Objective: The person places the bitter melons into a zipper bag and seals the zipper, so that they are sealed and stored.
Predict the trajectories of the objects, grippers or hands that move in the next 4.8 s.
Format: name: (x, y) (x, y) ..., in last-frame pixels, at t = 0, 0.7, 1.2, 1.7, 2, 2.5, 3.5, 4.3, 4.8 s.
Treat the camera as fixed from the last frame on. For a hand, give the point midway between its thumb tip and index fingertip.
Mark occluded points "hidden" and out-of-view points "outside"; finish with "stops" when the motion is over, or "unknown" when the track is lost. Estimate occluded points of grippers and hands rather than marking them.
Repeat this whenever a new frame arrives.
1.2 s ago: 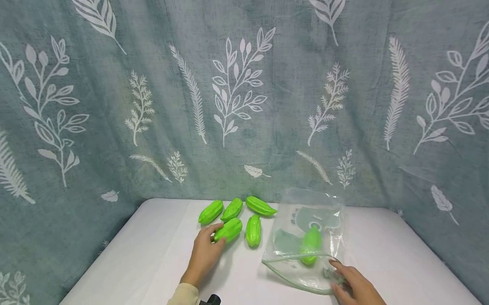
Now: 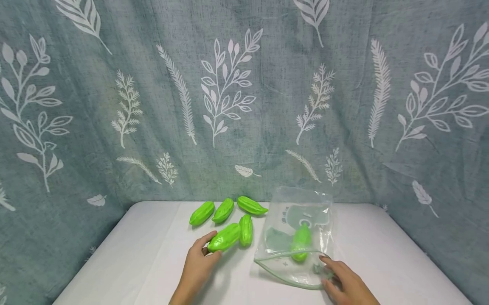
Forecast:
green bitter melon: (225, 237) (231, 244) (238, 251) (247, 255) (252, 257) (260, 263) (274, 284) (276, 275) (279, 273)
left hand: (226, 238) (232, 244) (239, 250) (247, 253) (251, 256) (259, 263) (270, 282) (281, 273) (286, 274)

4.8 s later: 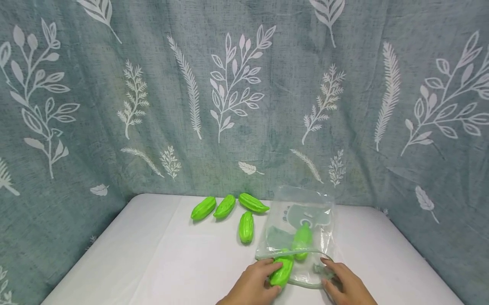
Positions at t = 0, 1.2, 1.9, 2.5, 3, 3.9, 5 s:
green bitter melon: (281, 271) (282, 266) (282, 264) (282, 259) (282, 256) (283, 252) (283, 239)
left hand: (288, 272) (286, 275) (290, 292) (288, 291) (290, 286) (291, 298) (295, 286)

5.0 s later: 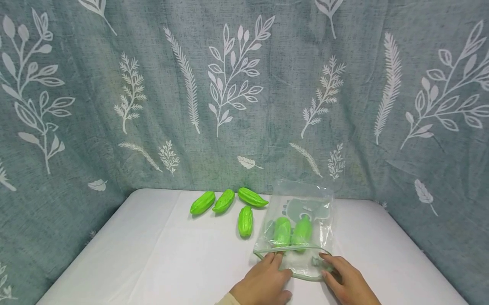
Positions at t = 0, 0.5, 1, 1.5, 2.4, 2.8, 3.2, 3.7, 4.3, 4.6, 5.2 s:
left hand: (293, 279) (293, 276) (285, 261) (268, 241) (245, 224) (246, 221) (249, 219) stops

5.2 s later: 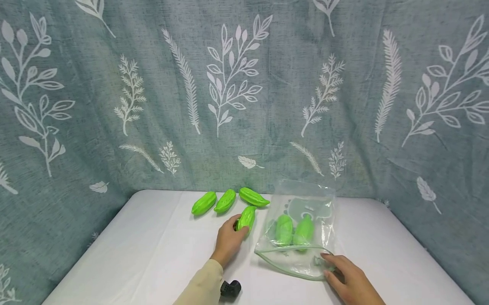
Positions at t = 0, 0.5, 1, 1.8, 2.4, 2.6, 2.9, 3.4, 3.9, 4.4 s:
green bitter melon: (246, 220) (245, 221) (244, 222) (247, 225) (251, 229) (248, 230) (250, 231) (260, 234) (269, 241) (279, 251)
left hand: (250, 218) (248, 218) (247, 219) (249, 222) (253, 227) (251, 228) (253, 229) (261, 233) (267, 241) (275, 250)

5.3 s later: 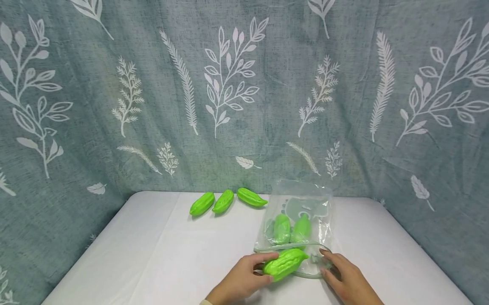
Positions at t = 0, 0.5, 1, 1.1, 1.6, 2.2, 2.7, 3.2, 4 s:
green bitter melon: (284, 264) (289, 267) (292, 265) (293, 264) (297, 264) (299, 262) (299, 260) (300, 260) (303, 257)
left hand: (282, 262) (288, 266) (293, 265) (294, 265) (300, 265) (302, 262) (301, 264) (303, 278) (306, 283)

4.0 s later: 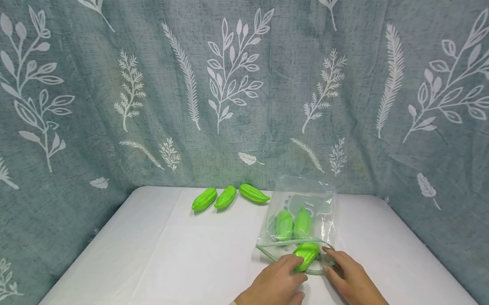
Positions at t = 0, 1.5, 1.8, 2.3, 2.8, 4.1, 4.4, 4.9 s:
green bitter melon: (306, 255) (308, 249) (308, 248) (310, 245) (312, 241) (320, 228) stops
left hand: (308, 281) (311, 285) (310, 292) (314, 289) (316, 280) (327, 264) (325, 266) (304, 256)

